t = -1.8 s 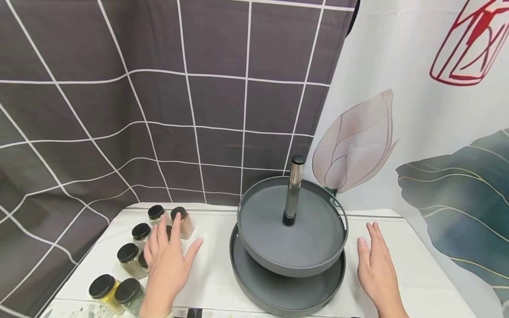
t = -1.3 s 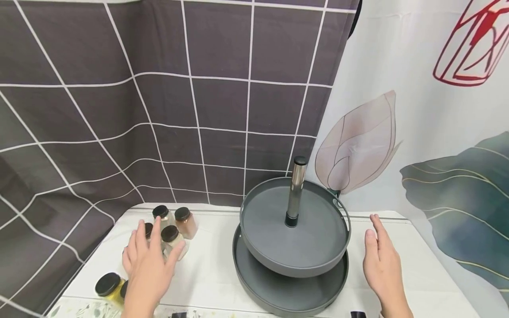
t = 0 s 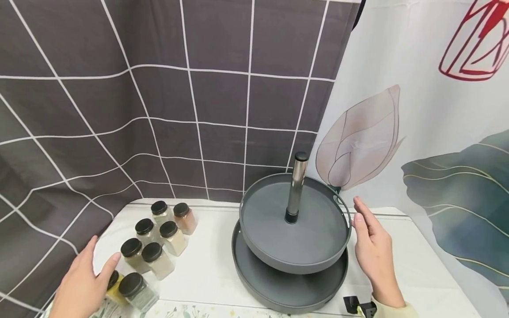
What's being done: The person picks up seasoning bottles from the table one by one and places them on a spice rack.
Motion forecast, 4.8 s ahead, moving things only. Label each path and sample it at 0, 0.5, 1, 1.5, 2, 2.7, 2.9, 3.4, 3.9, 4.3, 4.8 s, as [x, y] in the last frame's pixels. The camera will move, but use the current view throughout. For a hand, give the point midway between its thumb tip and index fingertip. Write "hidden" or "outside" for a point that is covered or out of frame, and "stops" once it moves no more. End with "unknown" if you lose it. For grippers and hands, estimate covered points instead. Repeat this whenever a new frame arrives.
yellow spice jar with black lid: [116, 287] [116, 287] [116, 287] [116, 287] [114, 286] [111, 286] [108, 285] [95, 270] [98, 246] [117, 230] [159, 210]
left hand: [104, 244] [97, 256] [100, 266] [109, 282] unknown
right hand: [362, 206] [357, 207] [354, 206] [352, 206] [353, 207] stops

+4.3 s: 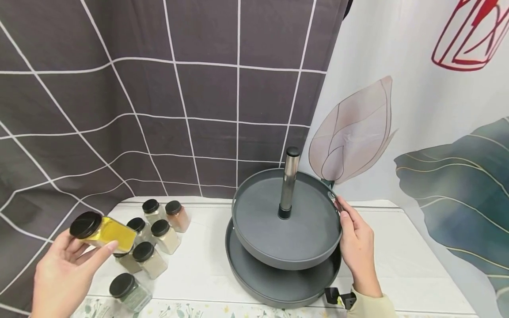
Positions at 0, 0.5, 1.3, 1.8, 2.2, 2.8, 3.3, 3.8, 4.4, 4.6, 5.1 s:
yellow spice jar with black lid: [103, 231] [147, 210] [210, 187] [235, 183] [242, 185] [246, 190] stops
left hand: [109, 235] [149, 213] [213, 190] [238, 183] [245, 185] [249, 188] [251, 190] [252, 190] [244, 186] [230, 188] [188, 204]

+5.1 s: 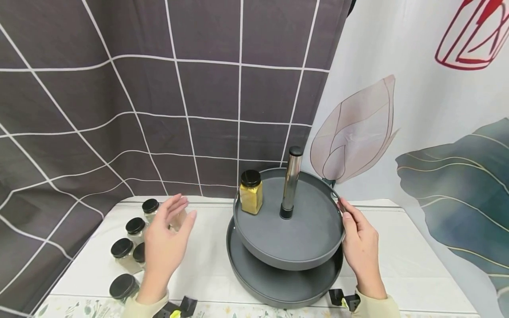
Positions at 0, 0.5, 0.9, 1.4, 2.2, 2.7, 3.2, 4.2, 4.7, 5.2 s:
green herb jar with black lid: [125, 289] [125, 289] [125, 289] [125, 289] [125, 289] [132, 292] [131, 292] [130, 293] [131, 289] [135, 281]
left hand: [189, 203] [147, 225] [131, 243] [119, 265] [123, 286] [132, 292] [134, 295] [131, 297] [132, 291] [137, 284]

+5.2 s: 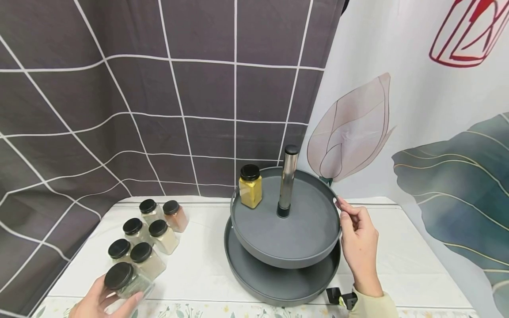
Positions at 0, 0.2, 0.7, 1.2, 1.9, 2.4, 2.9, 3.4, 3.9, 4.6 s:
green herb jar with black lid: [128, 282] [131, 278] [142, 260] [159, 242] [187, 218] [209, 205] [227, 199] [239, 198] [247, 204] [249, 207]
left hand: [134, 284] [138, 280] [147, 264] [163, 245] [190, 222] [213, 209] [231, 203] [243, 202] [250, 207] [250, 207]

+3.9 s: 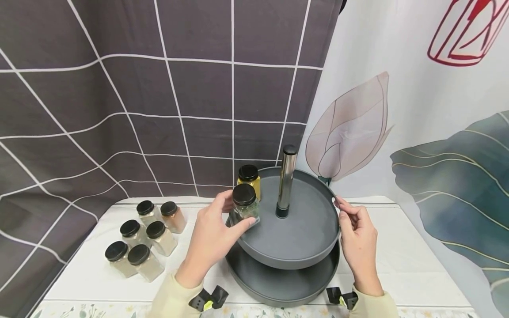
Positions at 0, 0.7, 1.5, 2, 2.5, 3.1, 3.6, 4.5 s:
left hand: [249, 208] [249, 208] [248, 208] [242, 206] [205, 214] [158, 219] [131, 226] [108, 241]

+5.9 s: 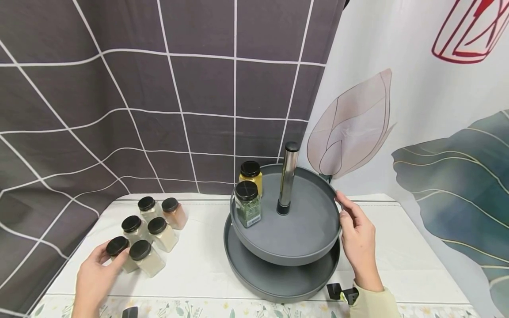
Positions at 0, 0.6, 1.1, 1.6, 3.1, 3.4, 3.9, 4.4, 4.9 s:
olive-brown spice jar with black lid: [122, 254] [119, 254] [116, 255] [111, 251] [103, 241] [100, 238] [124, 229] [145, 224] [163, 223]
left hand: [120, 246] [117, 248] [114, 250] [107, 246] [96, 236] [91, 233] [115, 228] [136, 225] [153, 223]

